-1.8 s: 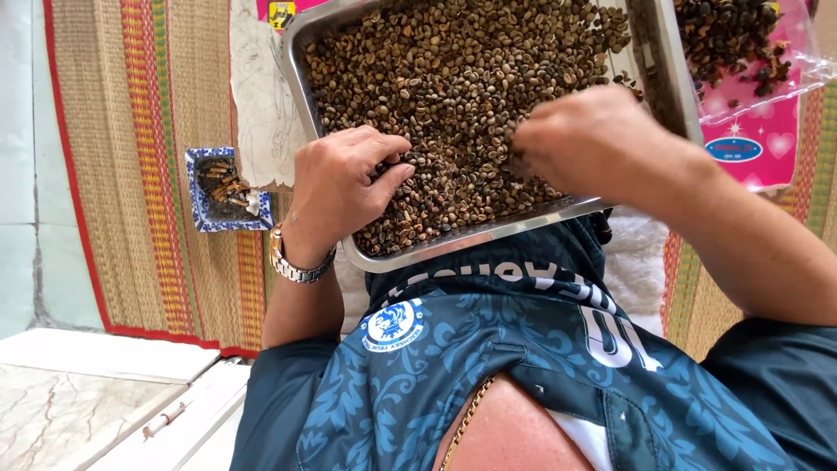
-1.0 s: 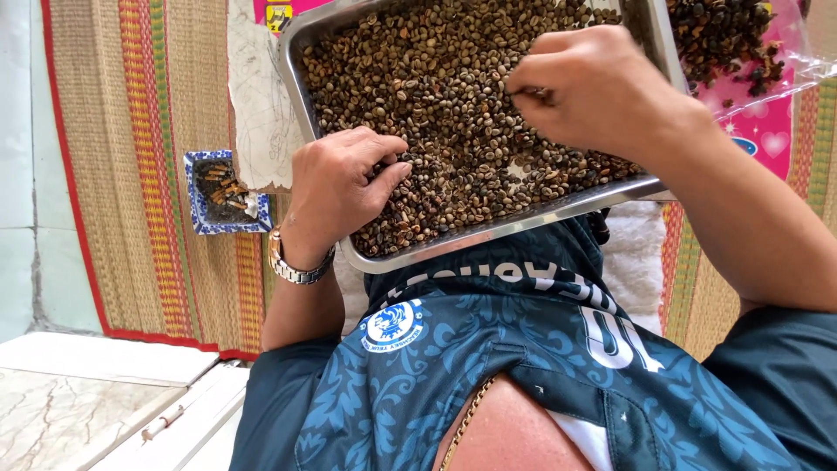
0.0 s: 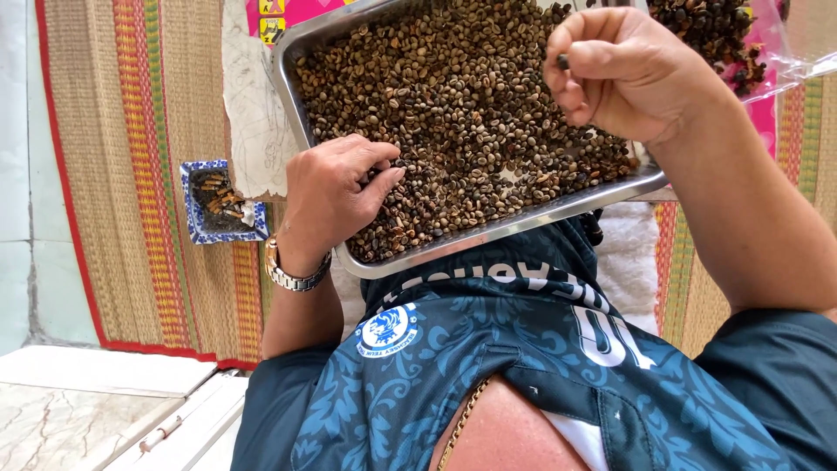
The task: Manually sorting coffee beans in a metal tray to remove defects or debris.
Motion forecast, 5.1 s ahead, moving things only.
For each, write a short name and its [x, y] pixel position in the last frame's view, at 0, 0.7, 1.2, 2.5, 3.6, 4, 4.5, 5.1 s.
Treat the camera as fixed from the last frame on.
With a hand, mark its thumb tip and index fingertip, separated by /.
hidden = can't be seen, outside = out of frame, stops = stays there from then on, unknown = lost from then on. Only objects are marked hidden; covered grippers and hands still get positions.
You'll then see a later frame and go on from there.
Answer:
left hand: [394, 169]/[393, 153] [394, 170]/[395, 152] [398, 174]/[400, 156] [395, 171]/[397, 155] [464, 111]/[478, 109] [458, 110]/[454, 107] [445, 105]/[438, 109] [471, 139]/[486, 128]
right hand: [574, 57]/[563, 55] [565, 160]/[563, 144] [522, 104]/[507, 98] [514, 126]/[514, 110] [544, 155]/[549, 125] [524, 153]/[524, 130] [521, 161]/[520, 141] [485, 132]/[484, 113]

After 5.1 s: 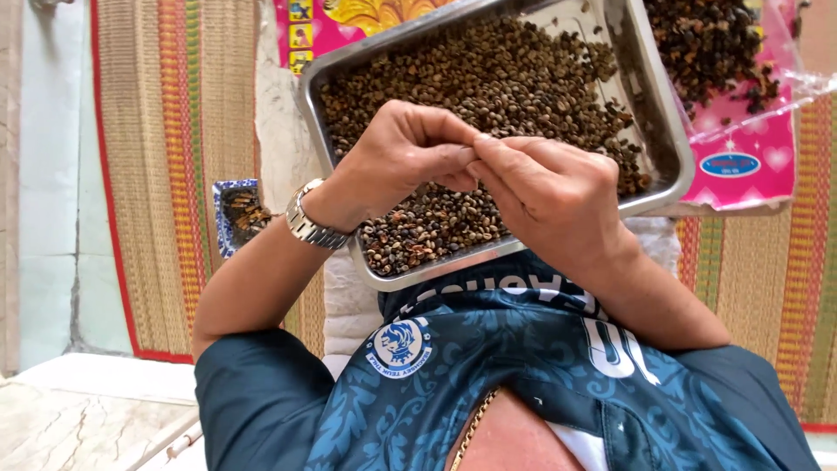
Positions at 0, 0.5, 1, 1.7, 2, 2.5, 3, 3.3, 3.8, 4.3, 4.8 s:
left hand: [469, 159]/[483, 148] [462, 145]/[486, 131] [394, 111]/[403, 112] [432, 117]/[439, 112] [474, 190]/[480, 176] [459, 184]/[475, 174] [370, 155]/[374, 130] [387, 442]/[391, 439] [410, 467]/[422, 467] [366, 460]/[341, 441] [403, 458]/[388, 443]
right hand: [480, 152]/[479, 135] [489, 132]/[485, 118] [720, 54]/[732, 18] [535, 156]/[538, 137] [481, 172]/[483, 159] [482, 174]/[480, 167] [721, 80]/[739, 47] [652, 120]/[675, 94] [628, 159]/[643, 137] [607, 174]/[621, 158] [606, 177]/[621, 159]

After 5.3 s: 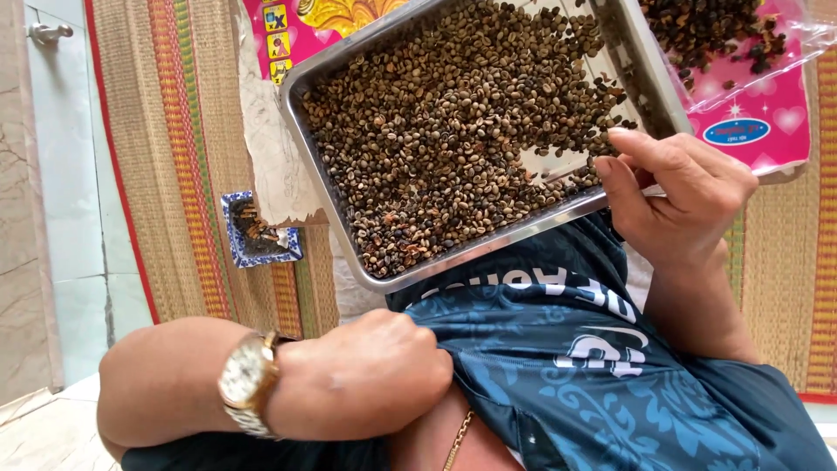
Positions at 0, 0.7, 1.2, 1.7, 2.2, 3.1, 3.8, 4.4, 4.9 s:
left hand: [425, 380]/[406, 379] [415, 404]/[398, 384] [360, 103]/[349, 119] [391, 123]/[392, 133] [437, 189]/[452, 186] [392, 221]/[386, 200] [400, 225]/[393, 207] stops
right hand: [602, 149]/[616, 130] [583, 151]/[596, 135] [548, 156]/[548, 140] [542, 152]/[533, 133] [448, 183]/[435, 171] [565, 62]/[576, 68] [471, 77]/[469, 74] [652, 13]/[651, 1] [566, 48]/[601, 67]

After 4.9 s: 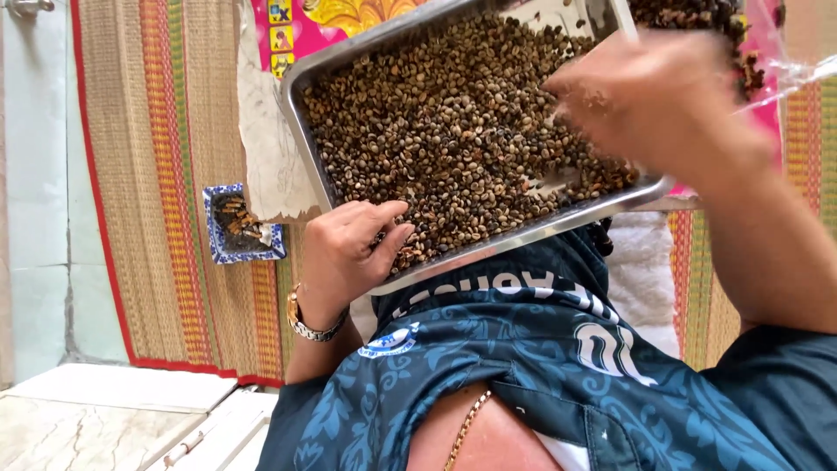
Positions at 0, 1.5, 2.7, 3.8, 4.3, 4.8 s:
right hand: [574, 72]/[605, 93] [420, 53]/[406, 37] [432, 99]/[422, 108] [472, 92]/[470, 101] [650, 25]/[640, 23] outside

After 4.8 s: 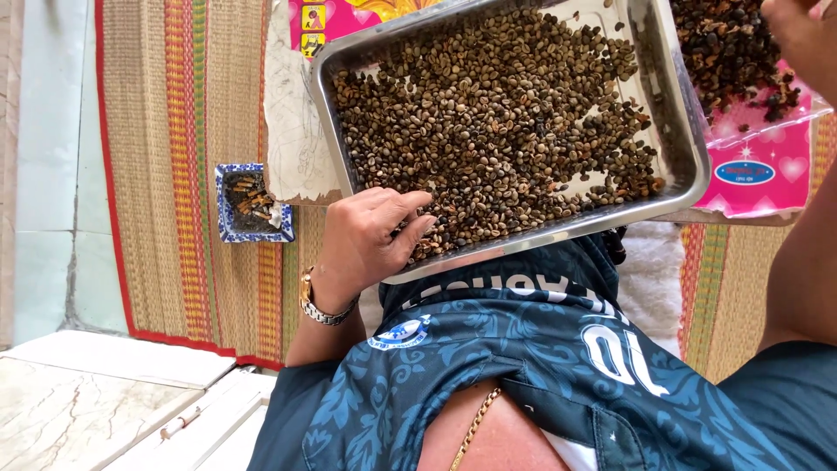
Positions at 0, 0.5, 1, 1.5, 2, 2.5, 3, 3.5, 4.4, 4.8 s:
brown coffee bean with husk: hidden hidden hidden hidden [438, 115] [454, 127] [473, 141] [494, 158] [507, 135] [505, 141]
left hand: [426, 217]/[427, 200] [430, 219]/[429, 200] [339, 87]/[328, 93] [396, 100]/[394, 110] [420, 115]/[413, 118] [436, 110]/[429, 113] [486, 159]/[502, 148] [484, 166]/[499, 171] [490, 138]/[504, 129] [494, 132]/[486, 157]
right hand: [774, 2]/[772, 11] [609, 122]/[622, 128] [553, 141]/[575, 155] [537, 163]/[539, 156] [541, 171]/[540, 162] [539, 172]/[539, 165] [495, 153]/[501, 131] [503, 166]/[496, 163] [518, 143]/[514, 144] [513, 145]/[510, 150]

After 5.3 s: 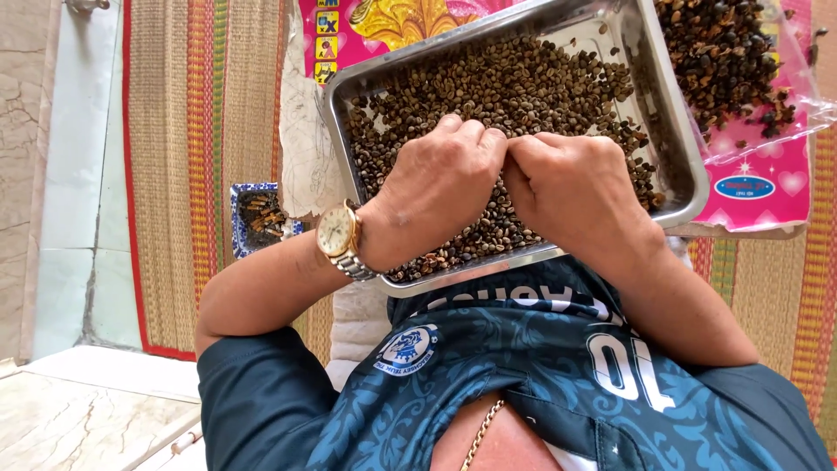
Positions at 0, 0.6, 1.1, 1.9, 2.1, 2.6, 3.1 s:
brown coffee bean with husk: [506, 146] [510, 133] [506, 133] [502, 136] [502, 148] [495, 138] [488, 131]
left hand: [488, 137]/[488, 148] [491, 127]/[502, 140] [490, 131]/[487, 151] [494, 133]/[489, 162] [497, 137]/[491, 165] [489, 133]/[477, 158] [476, 137]/[465, 154]
right hand: [512, 152]/[509, 154] [524, 130]/[513, 143] [523, 135]/[510, 139] [515, 147]/[503, 154] [516, 152]/[506, 162] [512, 142]/[495, 139] [508, 135]/[498, 117]

